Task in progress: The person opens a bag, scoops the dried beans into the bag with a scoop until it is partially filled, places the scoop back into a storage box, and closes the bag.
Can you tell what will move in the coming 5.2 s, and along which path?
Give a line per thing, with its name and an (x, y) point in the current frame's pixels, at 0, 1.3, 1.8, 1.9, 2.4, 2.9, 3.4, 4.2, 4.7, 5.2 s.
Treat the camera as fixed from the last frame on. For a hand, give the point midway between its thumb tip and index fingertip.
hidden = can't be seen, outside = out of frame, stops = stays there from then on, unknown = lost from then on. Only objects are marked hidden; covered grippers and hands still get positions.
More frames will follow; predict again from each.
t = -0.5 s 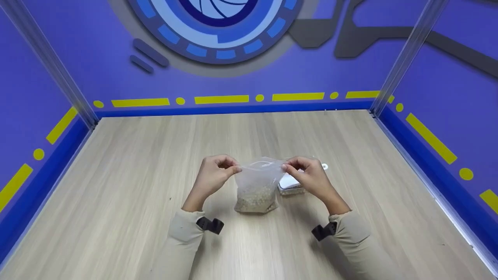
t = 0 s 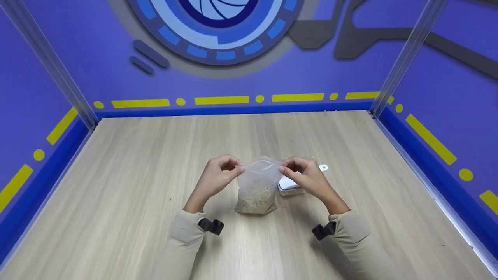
left hand: (246, 172) (251, 173) (252, 173) (252, 173) (252, 173) (252, 173) (256, 173) (255, 174) (257, 174) (251, 173)
right hand: (283, 173) (279, 174) (277, 174) (278, 174) (278, 176) (277, 176) (273, 175) (272, 175) (269, 176) (266, 175)

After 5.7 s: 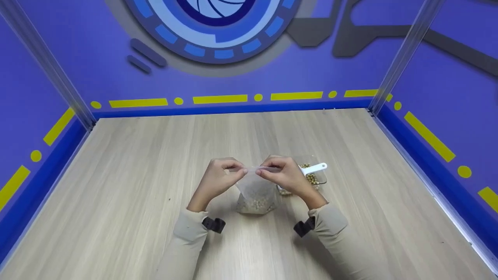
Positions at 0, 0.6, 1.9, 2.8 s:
clear zip bag of dried beans: (256, 191) (255, 190) (251, 184) (246, 177)
left hand: (250, 174) (247, 172) (233, 162) (228, 152)
right hand: (262, 175) (267, 173) (275, 165) (268, 154)

